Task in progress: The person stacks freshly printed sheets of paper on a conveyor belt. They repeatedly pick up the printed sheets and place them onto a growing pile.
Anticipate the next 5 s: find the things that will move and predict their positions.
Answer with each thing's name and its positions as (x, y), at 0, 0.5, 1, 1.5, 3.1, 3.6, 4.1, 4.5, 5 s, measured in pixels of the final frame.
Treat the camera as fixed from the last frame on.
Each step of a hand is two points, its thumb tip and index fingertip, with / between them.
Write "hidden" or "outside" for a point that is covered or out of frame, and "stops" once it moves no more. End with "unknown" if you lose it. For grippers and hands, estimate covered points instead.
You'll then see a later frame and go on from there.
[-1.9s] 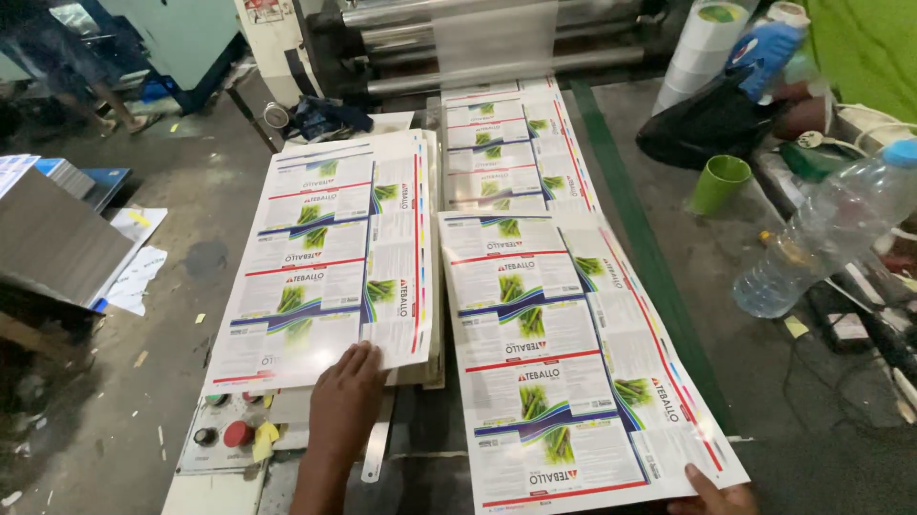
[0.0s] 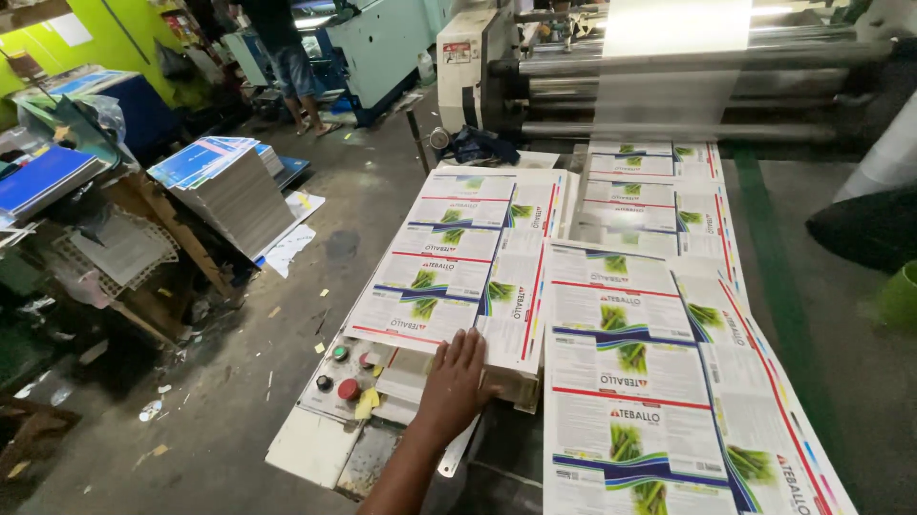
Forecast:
printed label sheet: hidden hidden (662, 375) (688, 312) (656, 193) (656, 193) (656, 193) (656, 193) hidden
printed label sheet: (466, 255) (467, 261) (480, 302) (489, 306) hidden hidden (657, 375) (673, 315) (661, 242)
printed label sheet: hidden hidden hidden hidden (458, 247) (464, 253) (473, 287) (495, 289) (478, 293)
left hand: (502, 380)/(478, 336) (485, 359)/(488, 344) (509, 415)/(507, 400) (496, 415)/(495, 399) (509, 370)/(507, 353) (471, 369)/(472, 350) (487, 394)/(490, 380) (490, 398)/(487, 386) (473, 404)/(473, 387)

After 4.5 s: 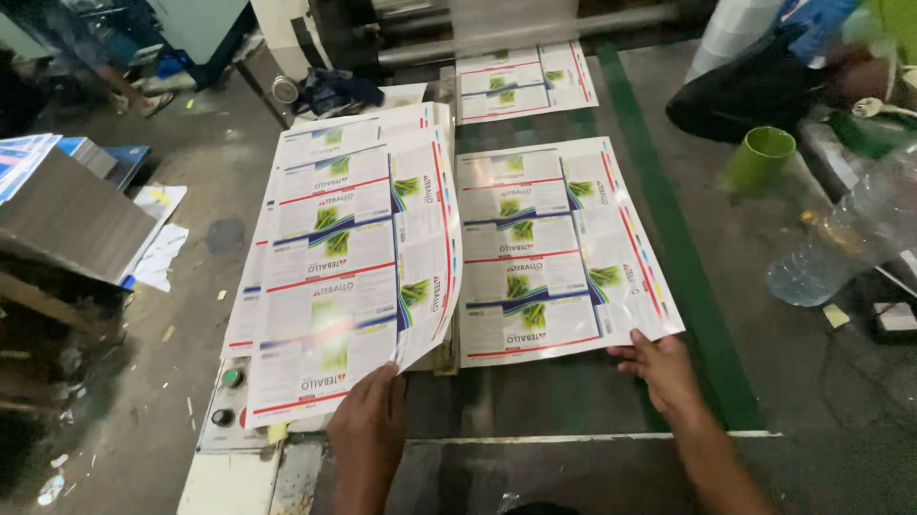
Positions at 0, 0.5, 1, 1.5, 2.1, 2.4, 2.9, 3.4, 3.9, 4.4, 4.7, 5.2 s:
printed label sheet: (556, 246) (539, 166) (531, 110) (531, 110) (531, 110) hidden hidden hidden hidden hidden hidden hidden
printed label sheet: (358, 272) (351, 275) (441, 315) (584, 316) (553, 255) (529, 230) (529, 230) (529, 230) (529, 230) (529, 230) (529, 230) hidden
printed label sheet: hidden hidden (287, 239) (287, 239) (314, 252) (262, 290) (423, 379) (598, 347) (588, 320) (559, 172) stops
printed label sheet: hidden hidden hidden hidden hidden hidden (325, 233) (325, 233) (349, 254) (378, 294) (443, 325) (536, 323)
left hand: (398, 379)/(392, 367) (391, 381)/(386, 364) (521, 412)/(523, 391) (432, 361)/(407, 323) (398, 354)/(401, 332) (398, 364)/(397, 344) (566, 439)/(555, 398) (423, 353)/(397, 320) (399, 360)/(395, 345) (445, 396)/(443, 373) (554, 431)/(543, 420) (448, 357)/(438, 334)
right hand: (637, 333)/(629, 327) (599, 223)/(598, 219) (546, 409)/(546, 388) (671, 416)/(683, 394) (622, 327)/(616, 320) (618, 323)/(613, 317) (612, 384)/(602, 368) (715, 440)/(707, 427) (684, 419)/(679, 414) (661, 392)/(668, 374) (584, 445)/(571, 402) (672, 420)/(665, 400)

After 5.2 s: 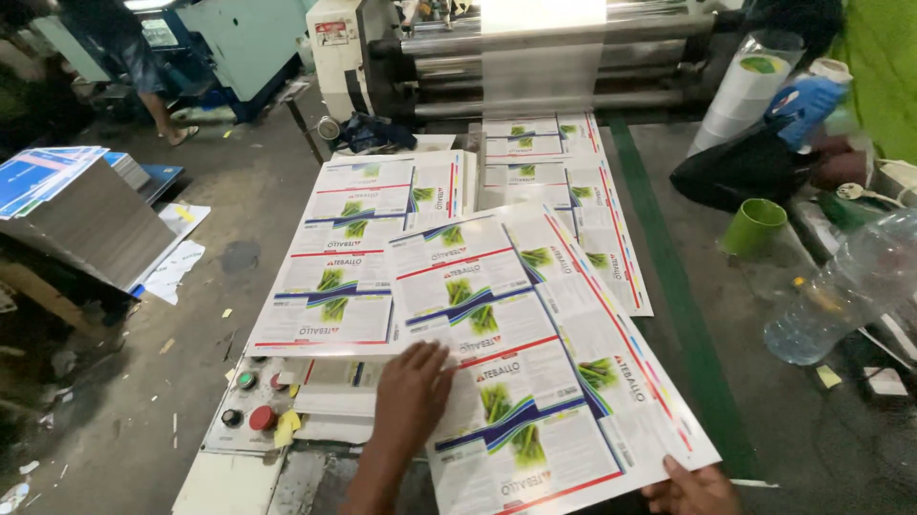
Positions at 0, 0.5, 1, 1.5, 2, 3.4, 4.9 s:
printed label sheet: (537, 358) (601, 373) (607, 365) (581, 339) (556, 268) (556, 268) hidden
printed label sheet: (358, 246) (358, 246) (413, 291) (401, 293) (383, 303) (594, 375) (577, 225)
printed label sheet: hidden hidden hidden hidden hidden (381, 260) (531, 358)
left hand: (456, 377)/(447, 355) (420, 379)/(402, 339) (426, 382)/(424, 363) (426, 386)/(424, 367) (425, 405)/(427, 380) (399, 367)/(400, 347) (435, 386)/(425, 357)
right hand: (666, 462)/(659, 444) (727, 499)/(725, 480) (709, 509)/(708, 501) (674, 455)/(668, 450) (626, 361)/(617, 361) (689, 499)/(699, 486) (653, 469)/(642, 460)

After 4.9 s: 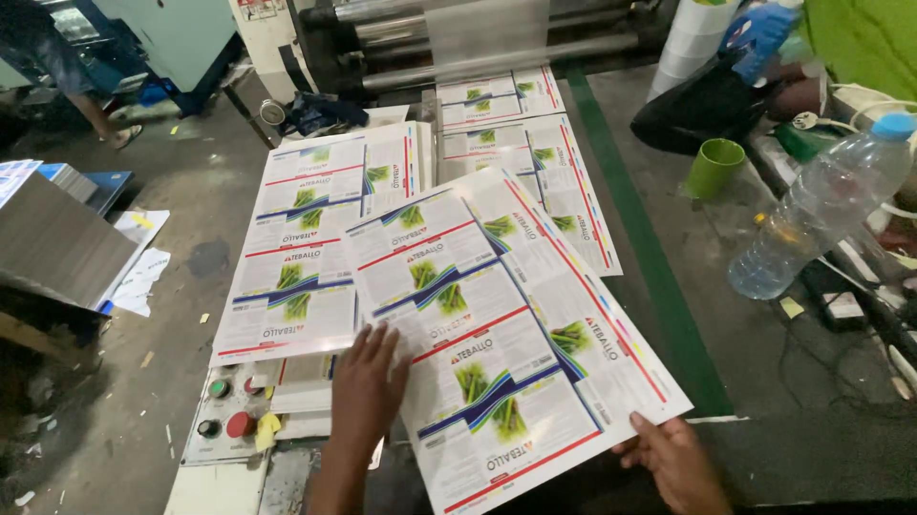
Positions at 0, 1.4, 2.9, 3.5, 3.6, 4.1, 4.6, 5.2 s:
printed label sheet: (494, 329) (541, 284) (512, 130) (512, 130) (512, 130) (512, 130) hidden hidden
printed label sheet: (315, 236) (352, 298) (576, 328) (551, 316) (545, 303) (503, 139) stops
printed label sheet: hidden hidden (332, 243) (344, 284) (346, 284) (370, 307) (473, 327) (567, 350)
left hand: (411, 365)/(398, 337) (400, 377)/(393, 367) (387, 360)/(368, 330) (397, 370)/(390, 357) (400, 373)/(393, 359) (448, 406)/(441, 387) (501, 448)/(480, 407) (382, 373)/(355, 338)
right hand: (633, 417)/(623, 410) (618, 380)/(612, 379) (683, 438)/(685, 429) (641, 432)/(636, 424) (629, 416)/(625, 410) (604, 419)/(598, 402) (591, 434)/(581, 411) (666, 455)/(662, 438)

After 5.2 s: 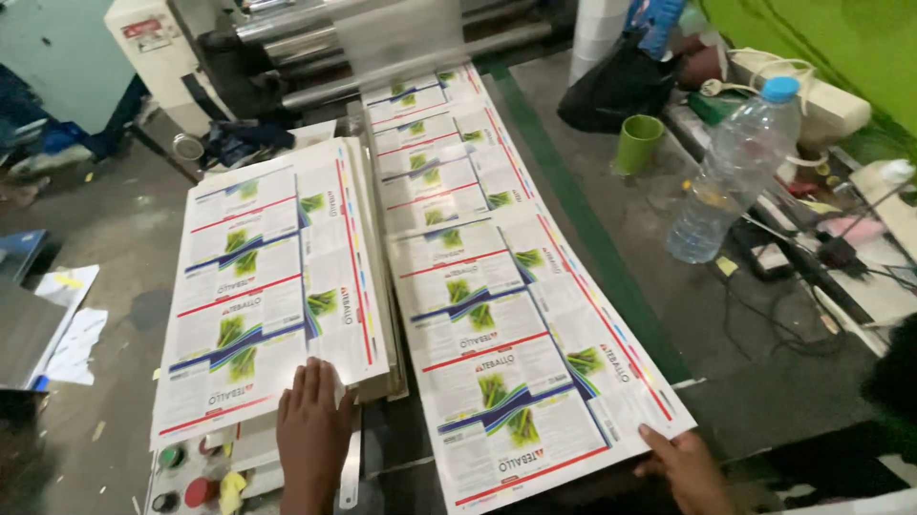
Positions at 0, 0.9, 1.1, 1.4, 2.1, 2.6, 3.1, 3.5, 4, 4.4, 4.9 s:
printed label sheet: (523, 343) (484, 305) (408, 143) (408, 143) (408, 143) (408, 143) (408, 143) (408, 143) (408, 143) hidden hidden
printed label sheet: (272, 286) (277, 316) (280, 324) (322, 344) (466, 339) (524, 330) (499, 328) (427, 161) stops
printed label sheet: hidden hidden hidden (204, 276) (204, 276) (257, 276) (261, 309) (262, 331) (339, 371) (440, 355) (517, 332)
left hand: (352, 394)/(319, 362) (355, 391)/(348, 384) (360, 398)/(353, 385) (463, 417)/(457, 404) (363, 366)/(346, 346) (340, 383)/(326, 360) (352, 389)/(345, 380) (361, 403)/(353, 391) (521, 442)/(503, 422) (356, 367)/(344, 352) (343, 382)/(323, 356)
right hand: (640, 425)/(635, 410) (603, 390)/(603, 378) (599, 376)/(597, 369) (566, 413)/(558, 394) (617, 411)/(608, 406) (656, 431)/(654, 422) (624, 430)/(619, 421) (596, 388)/(591, 388) (538, 434)/(523, 420) (611, 414)/(601, 407) (664, 425)/(657, 417)

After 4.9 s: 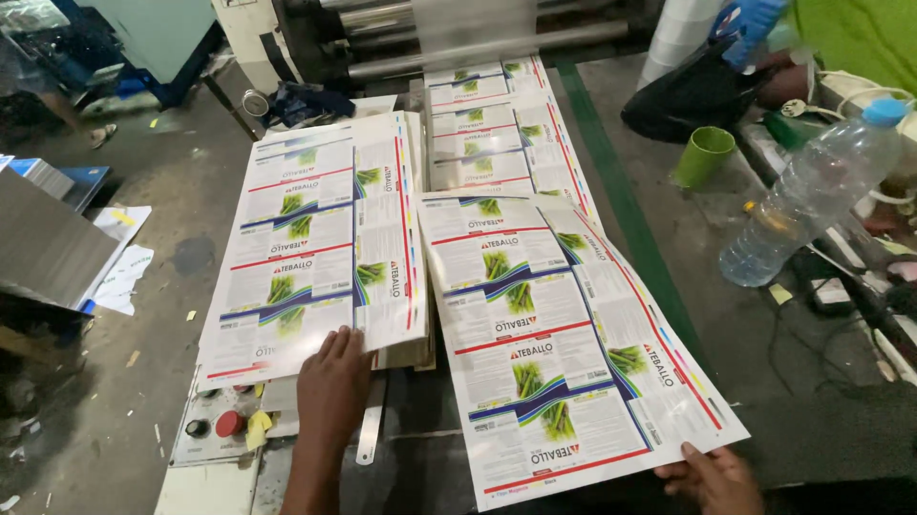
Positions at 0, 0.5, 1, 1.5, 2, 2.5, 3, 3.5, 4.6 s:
printed label sheet: (559, 332) (566, 341) (537, 294) (467, 174) (467, 174) (467, 174) (467, 174) (467, 174) hidden
printed label sheet: (318, 243) (342, 285) (336, 294) (409, 328) (502, 338) (567, 338) (573, 346) (538, 294) (524, 168)
printed label sheet: hidden hidden hidden (267, 241) (267, 241) (267, 241) (318, 267) (327, 287) (509, 333)
left hand: (371, 357)/(354, 329) (375, 357)/(366, 347) (383, 363)/(377, 351) (516, 420)/(501, 417) (441, 366)/(426, 339) (378, 351)/(358, 318) (371, 352)/(364, 344) (384, 364)/(378, 358) (402, 356)/(392, 331)
right hand: (686, 449)/(679, 440) (677, 462)/(673, 453) (616, 393)/(608, 393) (575, 420)/(569, 404) (627, 413)/(629, 400) (682, 427)/(685, 403) (686, 460)/(690, 441) (616, 391)/(611, 381) (638, 424)/(629, 418)

